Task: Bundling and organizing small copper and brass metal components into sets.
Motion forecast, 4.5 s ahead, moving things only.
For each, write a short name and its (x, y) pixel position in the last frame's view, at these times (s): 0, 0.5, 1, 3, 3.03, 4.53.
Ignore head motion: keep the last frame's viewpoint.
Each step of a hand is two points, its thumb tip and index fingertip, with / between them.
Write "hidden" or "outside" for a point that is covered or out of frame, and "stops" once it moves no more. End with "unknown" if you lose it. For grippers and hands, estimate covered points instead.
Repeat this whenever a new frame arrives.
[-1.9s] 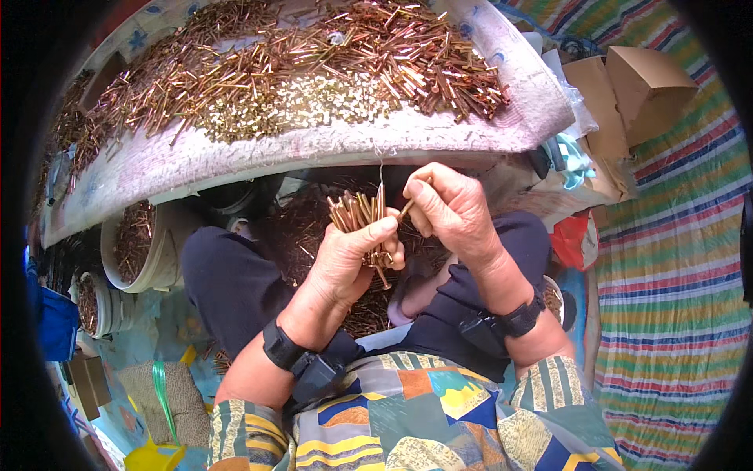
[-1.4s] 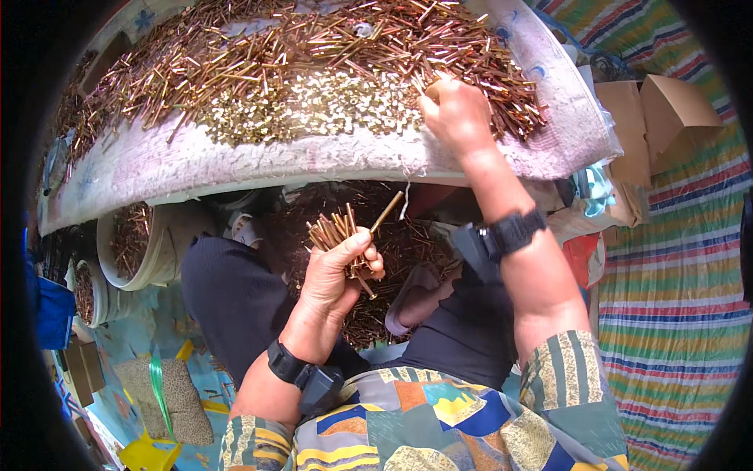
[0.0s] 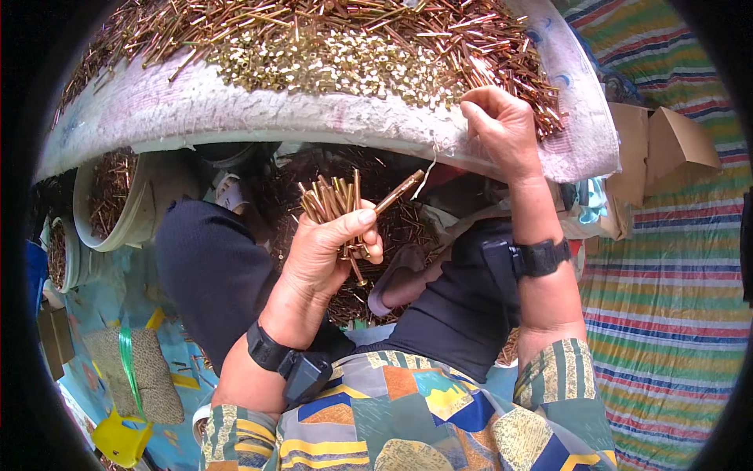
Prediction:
bundle of brass bolts: (333, 203) (333, 202) (344, 206) (352, 215) (352, 215) (344, 209)
long brass bolt: (395, 194) (395, 191) (407, 202) (408, 229) (408, 229) hidden
copper sleeve tube: (402, 188) (401, 186) (412, 198) (414, 226) (413, 227) hidden
left hand: (368, 214)/(371, 210) (370, 209)/(372, 206) (383, 216)/(382, 213) (384, 230)/(382, 230) (384, 231)/(382, 231) (374, 216)/(375, 216)
right hand: (460, 106)/(458, 104) (454, 138)/(451, 132) (446, 188)/(433, 174) (440, 208)/(443, 232) (440, 209)/(445, 234) (502, 94)/(502, 87)

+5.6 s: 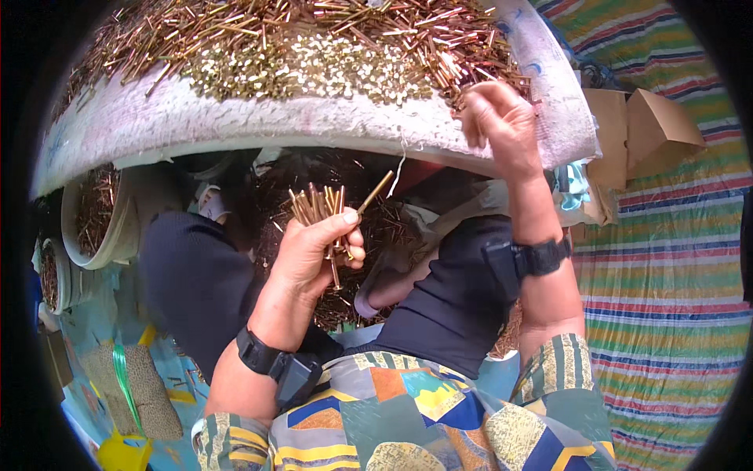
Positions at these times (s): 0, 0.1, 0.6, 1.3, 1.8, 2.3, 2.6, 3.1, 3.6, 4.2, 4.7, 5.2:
bundle of brass bolts: (319, 208) (318, 208) (314, 207) (313, 208) (295, 204) (296, 202) (307, 204) (316, 204) (319, 206) (320, 208) (329, 209) (337, 214)
long brass bolt: (375, 192) (375, 193) (371, 191) (372, 197) (360, 189) (359, 188) (370, 194) (381, 204) (382, 213) (382, 215) hidden hidden
copper sleeve tube: hidden (422, 139) (389, 189) (404, 161) (368, 183) (363, 184) (375, 190) (386, 201) (388, 210) (387, 213) hidden hidden
left hand: (350, 215)/(352, 215) (350, 215)/(352, 215) (348, 213)/(351, 213) (349, 217)/(349, 216) (331, 205)/(336, 204) (331, 202)/(333, 207) (343, 205)/(344, 212) (352, 212)/(354, 214) (356, 217)/(356, 218) (358, 219)/(357, 221) (369, 226)/(368, 225) (370, 222)/(372, 226)
right hand: (472, 97)/(465, 101) (439, 137)/(427, 132) (396, 194)/(387, 160) (428, 142)/(416, 136) (403, 99)/(410, 101) (413, 111)/(406, 106) (403, 176)/(396, 166) (405, 181)/(415, 192) (407, 188)/(416, 206) (404, 195)/(410, 214) (383, 187)/(382, 203) (407, 179)/(396, 185)

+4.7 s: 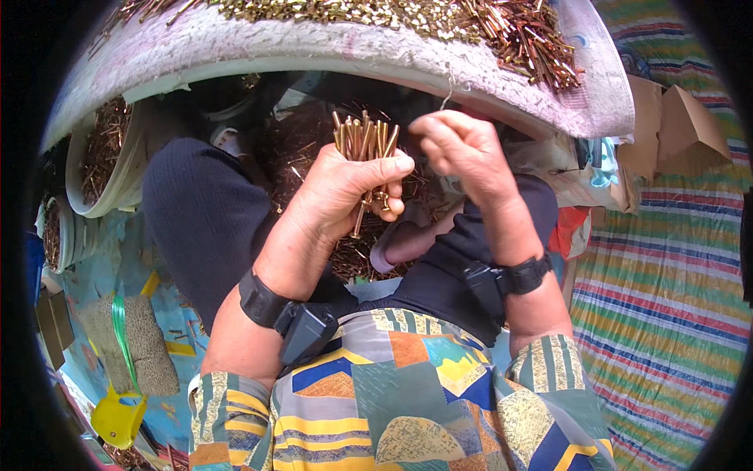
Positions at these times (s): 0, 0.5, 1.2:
right hand: (425, 126)/(421, 143) (453, 119)/(440, 125) (531, 77)/(532, 69)

